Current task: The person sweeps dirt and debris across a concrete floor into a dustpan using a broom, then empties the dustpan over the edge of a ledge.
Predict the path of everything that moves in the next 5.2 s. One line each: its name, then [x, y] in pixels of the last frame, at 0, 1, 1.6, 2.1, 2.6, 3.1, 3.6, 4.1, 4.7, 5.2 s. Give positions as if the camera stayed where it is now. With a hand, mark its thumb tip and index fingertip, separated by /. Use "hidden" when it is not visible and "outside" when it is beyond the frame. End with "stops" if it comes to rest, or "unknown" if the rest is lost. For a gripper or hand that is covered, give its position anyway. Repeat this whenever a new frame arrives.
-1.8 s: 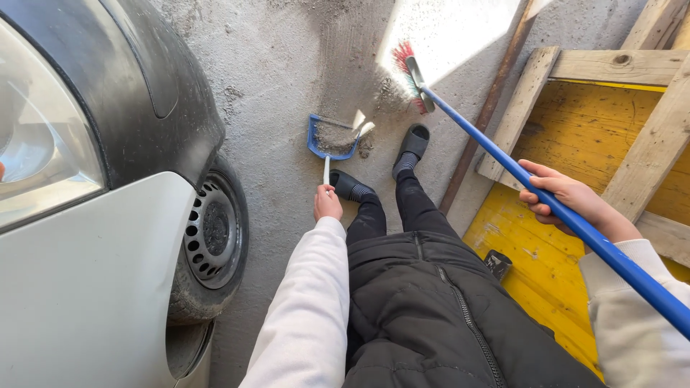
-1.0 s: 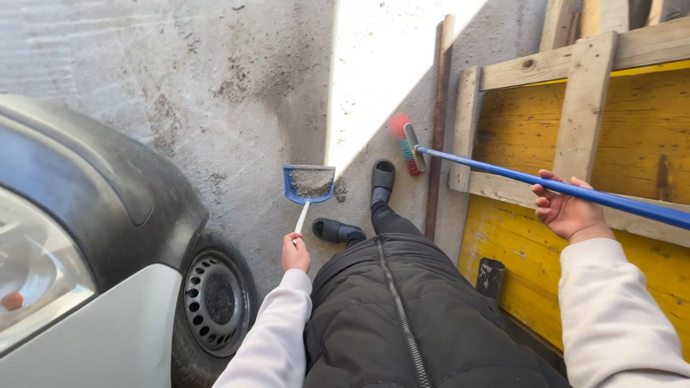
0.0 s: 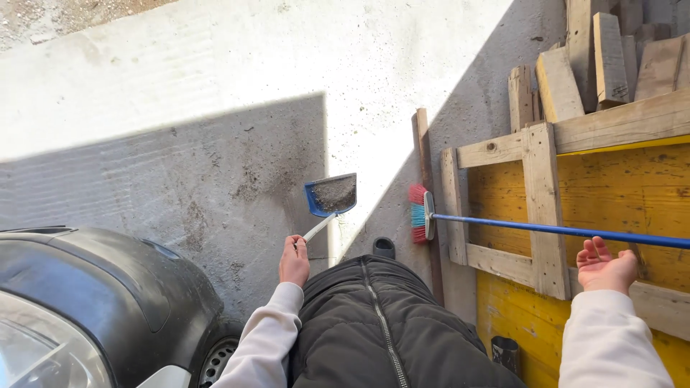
blue long-handled dustpan: [331, 198] [409, 35] outside outside outside outside outside outside outside outside
left hand: [299, 241]/[303, 244] [381, 34]/[380, 48] outside outside outside outside outside outside outside outside
right hand: [624, 256]/[602, 242] [373, 94]/[387, 65] outside outside outside outside outside outside outside outside

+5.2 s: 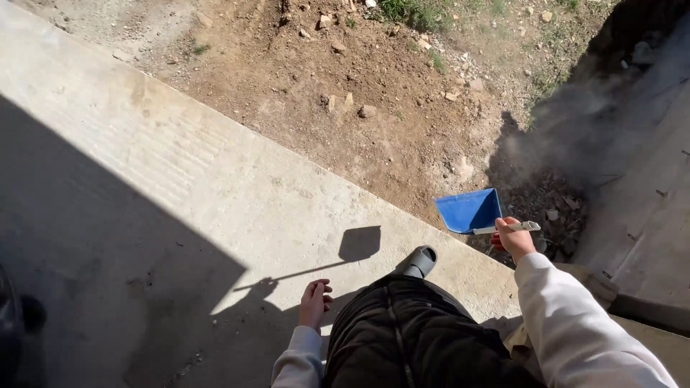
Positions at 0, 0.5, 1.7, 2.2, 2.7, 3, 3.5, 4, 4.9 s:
blue long-handled dustpan: [470, 213] [366, 226] [180, 338] [158, 370] outside outside outside outside outside
left hand: [320, 285]/[329, 283] [275, 374]/[281, 367] outside outside outside outside outside outside outside
right hand: [498, 219]/[493, 226] [380, 232]/[386, 235] [138, 345]/[156, 338] [112, 384]/[126, 376] outside outside outside outside outside

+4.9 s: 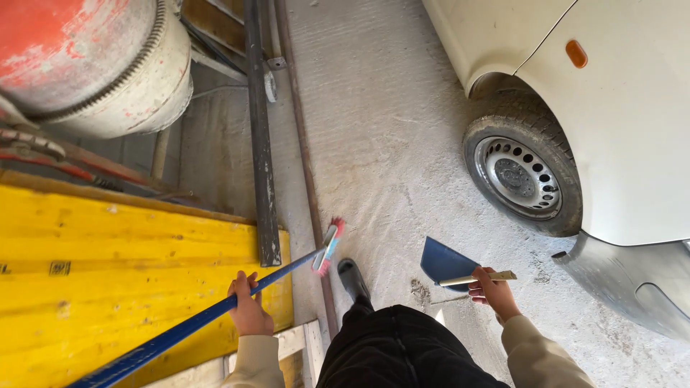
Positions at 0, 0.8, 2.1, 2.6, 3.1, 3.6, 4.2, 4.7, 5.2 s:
blue-handled broom with red bristles: [248, 291] [278, 114] [386, 97] [369, 85] [319, 58] outside outside outside outside
blue long-handled dustpan: [448, 267] [456, 220] [477, 219] [472, 214] stops
left hand: [238, 275]/[244, 279] [270, 135]/[276, 148] [329, 108]/[332, 121] [333, 105]/[334, 116] [358, 91]/[354, 101] [381, 78]/[373, 76] [359, 32]/[353, 34] [360, 12]/[364, 9] outside
right hand: [477, 268]/[470, 277] [483, 220]/[479, 223] [510, 220]/[511, 223] [500, 209]/[504, 212] [412, 75]/[407, 70] outside outside outside outside

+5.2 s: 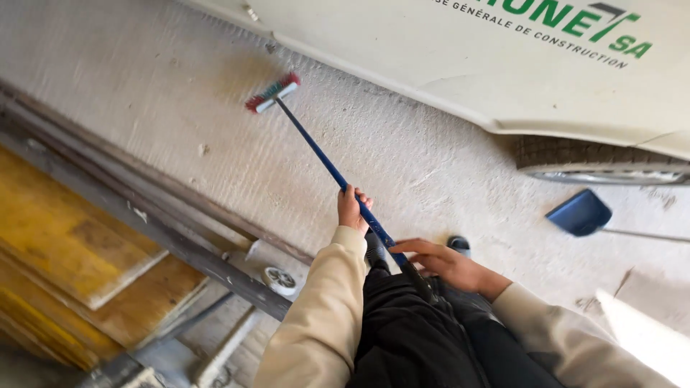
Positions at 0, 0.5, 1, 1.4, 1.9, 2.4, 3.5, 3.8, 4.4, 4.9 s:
blue-handled broom with red bristles: [329, 167] [355, 138] [409, 176] [455, 213] [532, 273] [553, 266] [575, 231] [584, 207] [553, 178] [571, 203]
left hand: [351, 182]/[352, 187] [370, 180]/[360, 174] [406, 215]/[394, 203] [442, 245]/[428, 229] [504, 286]/[490, 280] [520, 287]/[511, 289] [536, 232]/[527, 231] [547, 201]/[539, 204] [518, 178]/[511, 182] [534, 200]/[528, 203]
right hand: [420, 254]/[393, 253] [382, 217]/[382, 195] [417, 256]/[423, 235] [465, 303]/[470, 281] outside/[559, 366] [538, 386]/[551, 357] [590, 322]/[585, 295] [575, 277]/[577, 256] [521, 246]/[535, 226] [548, 282]/[559, 258]

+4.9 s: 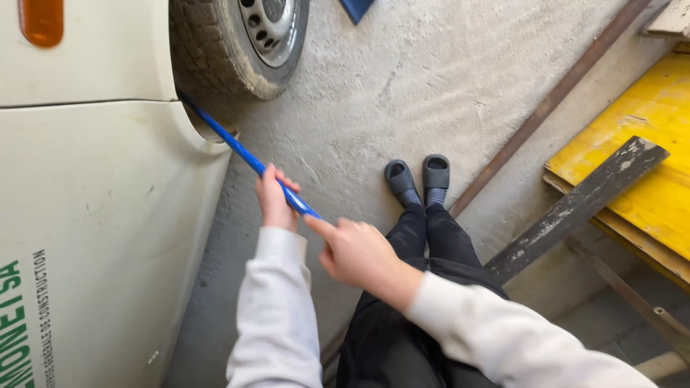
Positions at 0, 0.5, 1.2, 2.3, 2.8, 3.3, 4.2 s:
blue-handled broom with red bristles: [254, 164] [277, 177] [266, 182] [292, 224] [293, 214] [281, 199] [303, 275]
left hand: [273, 166]/[276, 174] [295, 177]/[294, 180] [246, 157]/[237, 137] [287, 160]/[289, 181] [296, 162]/[291, 182] [293, 159]/[282, 170] [303, 192]/[300, 215]
right hand: [330, 250]/[308, 217] [376, 285]/[353, 255] [291, 272]/[298, 253] [326, 387]/[350, 361] [320, 335]/[347, 344] [297, 288]/[323, 295] outside

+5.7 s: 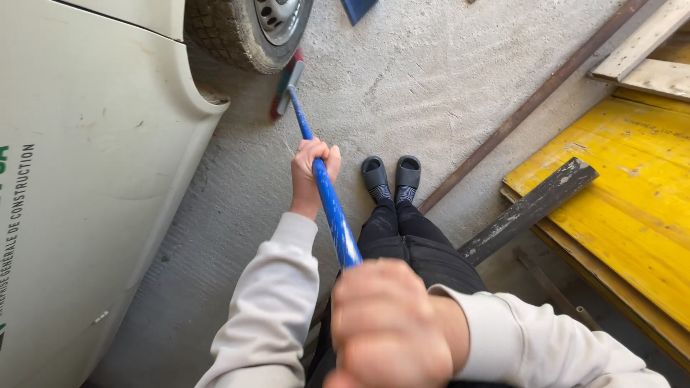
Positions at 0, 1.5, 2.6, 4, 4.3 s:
blue-handled broom with red bristles: [326, 189] [276, 130] [323, 120] [312, 197] [278, 216]
left hand: [334, 147]/[318, 169] [278, 124]/[274, 127] [322, 114]/[309, 117] [325, 154]/[321, 173] [293, 169]/[289, 188]
right hand: [330, 387]/[373, 355] [312, 190]/[312, 191] [375, 127]/[380, 148] [296, 350]/[342, 333] [255, 383]/[306, 359]

